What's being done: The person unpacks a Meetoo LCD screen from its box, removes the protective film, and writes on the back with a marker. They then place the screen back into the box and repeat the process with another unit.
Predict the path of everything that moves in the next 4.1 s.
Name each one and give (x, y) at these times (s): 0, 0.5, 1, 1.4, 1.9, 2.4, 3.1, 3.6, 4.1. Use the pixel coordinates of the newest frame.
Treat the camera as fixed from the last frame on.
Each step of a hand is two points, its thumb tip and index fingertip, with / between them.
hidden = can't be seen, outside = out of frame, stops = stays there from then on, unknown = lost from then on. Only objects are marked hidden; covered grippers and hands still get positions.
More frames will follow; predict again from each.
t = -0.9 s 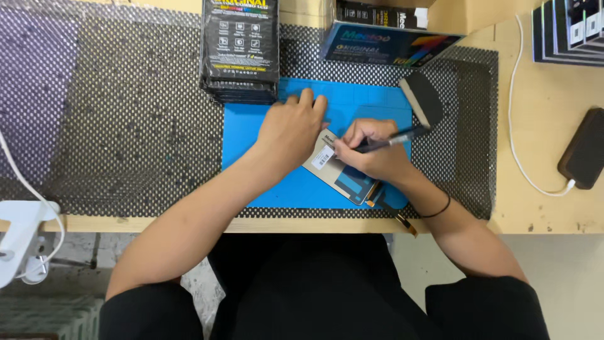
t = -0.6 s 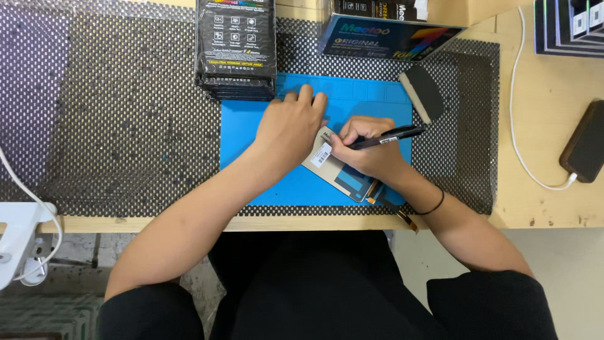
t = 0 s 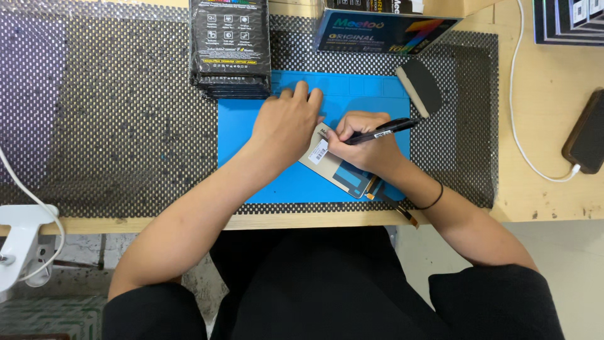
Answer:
black marker pen: (376, 133) (377, 133) (378, 131) (377, 136) (375, 91) (357, 100) stops
phone LCD screen with flex cable: (332, 162) (333, 163) (333, 163) (334, 163) (331, 155) (332, 157) (387, 102) (411, 81) (515, 47)
black Meetoo packaging pouch: (230, 25) (230, 25) (230, 25) (230, 25) (230, 25) (230, 25) (231, 7) outside (372, 98)
left hand: (318, 118)/(307, 104) (319, 118)/(308, 104) (319, 118)/(308, 106) (319, 117)/(308, 105) (306, 170)/(300, 115) (301, 175)/(298, 117) (249, 17)/outside (221, 25)/outside (347, 123)/(366, 78)
right hand: (324, 131)/(341, 142) (326, 130)/(343, 142) (328, 128)/(345, 141) (327, 129)/(345, 143) (369, 106)/(383, 87) (335, 147)/(338, 136) (407, 74)/(394, 58) (434, 64)/(440, 37) (543, 46)/(589, 26)

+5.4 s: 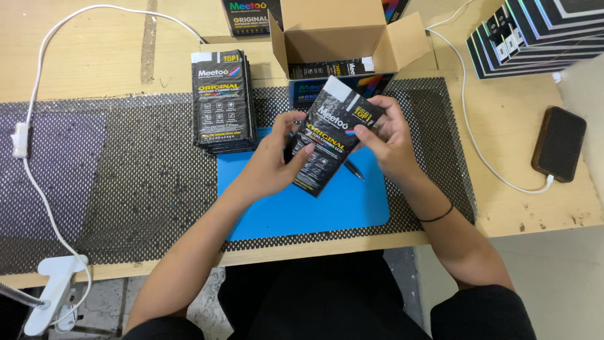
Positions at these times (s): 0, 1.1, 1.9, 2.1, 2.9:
black Meetoo packaging pouch: (330, 136) (333, 139) (308, 90) (330, 62) (356, 62)
left hand: (310, 149)/(306, 118) (314, 153)/(314, 130) (280, 123)/(277, 112) (295, 89)/(294, 71) (342, 66)/(334, 74)
right hand: (356, 127)/(368, 102) (358, 128)/(365, 107) (331, 153)/(337, 130) (322, 168)/(322, 146) (329, 173)/(323, 148)

